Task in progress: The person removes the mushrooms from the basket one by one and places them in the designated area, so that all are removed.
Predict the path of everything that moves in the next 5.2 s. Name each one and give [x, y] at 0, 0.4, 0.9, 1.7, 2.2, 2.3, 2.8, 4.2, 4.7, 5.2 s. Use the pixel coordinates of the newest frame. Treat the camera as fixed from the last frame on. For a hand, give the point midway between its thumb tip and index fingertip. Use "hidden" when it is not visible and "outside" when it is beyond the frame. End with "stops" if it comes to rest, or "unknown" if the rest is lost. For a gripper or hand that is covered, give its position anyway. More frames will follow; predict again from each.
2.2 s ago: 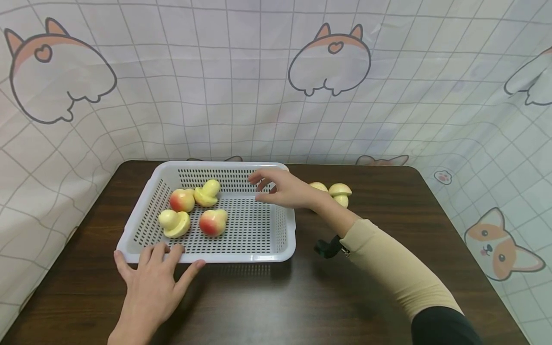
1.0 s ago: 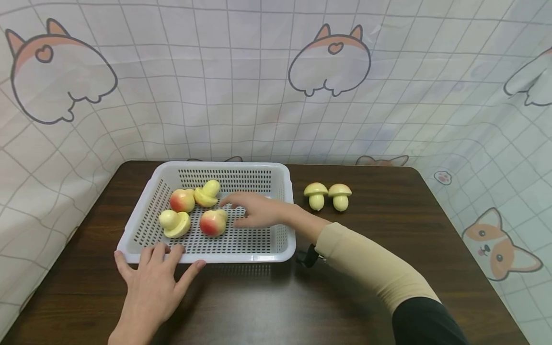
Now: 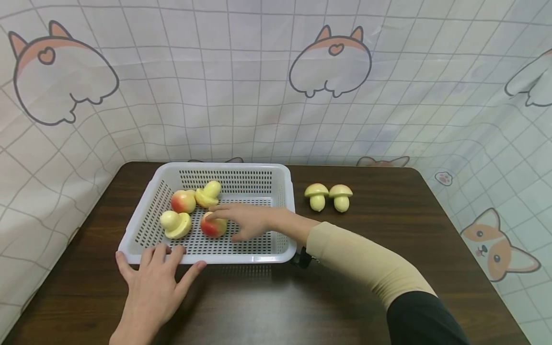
yellow toy mushroom with red-topped cap: [214, 225] [214, 226] [218, 228] [230, 233] [231, 234] [231, 234] [231, 232] [239, 218] [250, 206] [264, 197]
right hand: [221, 228] [220, 228] [221, 226] [227, 233] [226, 236] [226, 236] [226, 235] [231, 220] [240, 207] [254, 196]

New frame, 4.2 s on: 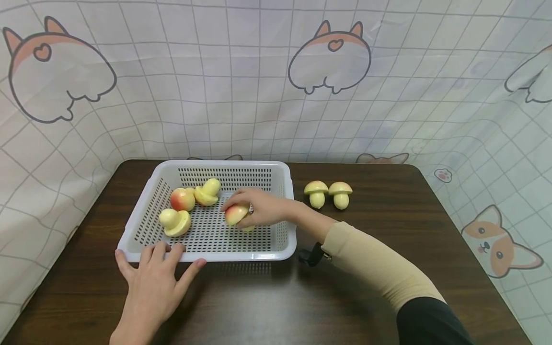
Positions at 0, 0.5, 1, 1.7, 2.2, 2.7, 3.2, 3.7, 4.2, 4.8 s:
yellow toy mushroom with red-topped cap: [239, 216] [249, 204] [263, 194] [281, 185] [295, 176] [309, 175] [321, 176] [333, 177] [344, 180] [356, 185]
right hand: [231, 218] [240, 205] [254, 194] [273, 184] [286, 176] [299, 173] [311, 175] [323, 174] [335, 175] [346, 180]

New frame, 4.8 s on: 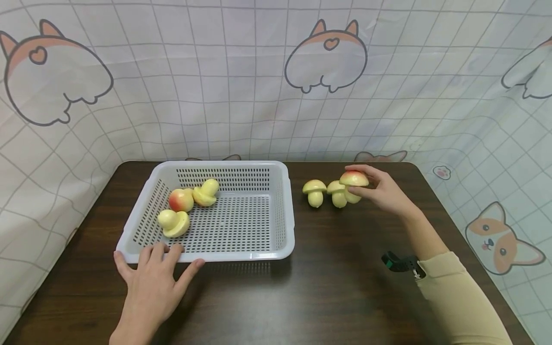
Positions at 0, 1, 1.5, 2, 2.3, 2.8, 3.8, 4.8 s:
yellow toy mushroom with red-topped cap: [354, 183] [365, 189] [368, 191] [369, 193] [368, 193] [364, 191] [360, 192] [357, 191]
right hand: [344, 179] [355, 182] [360, 184] [361, 186] [361, 186] [358, 185] [356, 185] [362, 178]

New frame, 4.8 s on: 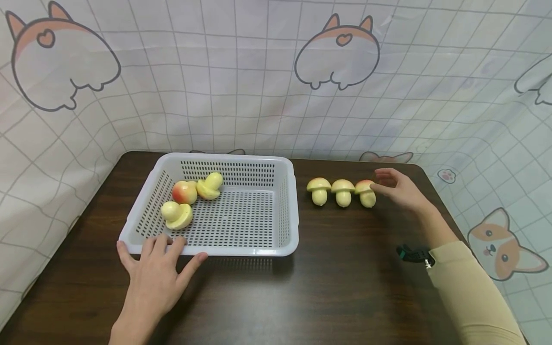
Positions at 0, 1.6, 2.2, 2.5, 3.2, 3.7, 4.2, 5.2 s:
right hand: [368, 178] [316, 161] [293, 166] [283, 170] [264, 176] [244, 173] [227, 174] [213, 180]

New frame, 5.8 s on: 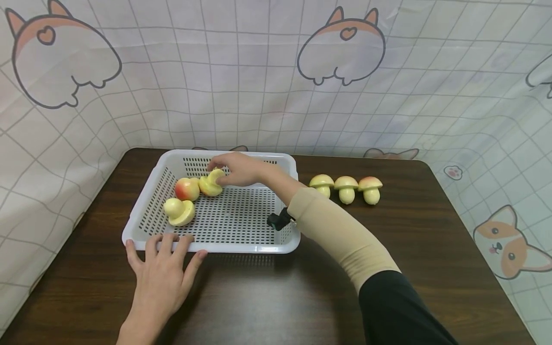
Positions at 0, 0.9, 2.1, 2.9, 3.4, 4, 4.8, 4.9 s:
yellow toy mushroom with red-topped cap: [212, 184] [213, 185] [223, 197] [225, 201] [222, 192] [228, 180] [242, 172] [246, 170]
right hand: [214, 177] [211, 181] [223, 196] [223, 201] [219, 192] [224, 180] [236, 172] [241, 171]

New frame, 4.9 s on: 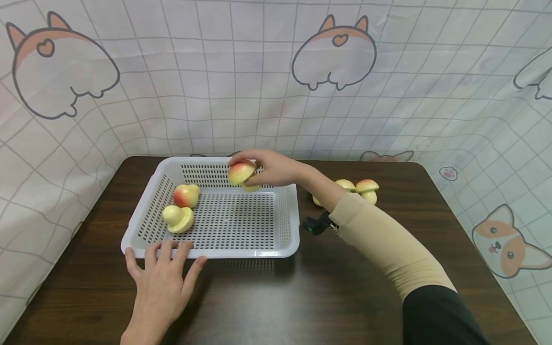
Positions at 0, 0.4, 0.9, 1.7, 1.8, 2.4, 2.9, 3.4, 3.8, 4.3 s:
yellow toy mushroom with red-topped cap: [243, 174] [261, 172] [281, 173] [308, 180] [311, 181] [324, 194] [328, 206] [330, 211] [316, 217] [311, 238]
right hand: [238, 175] [255, 171] [275, 172] [300, 178] [304, 179] [317, 191] [320, 201] [321, 205] [322, 208] [315, 216]

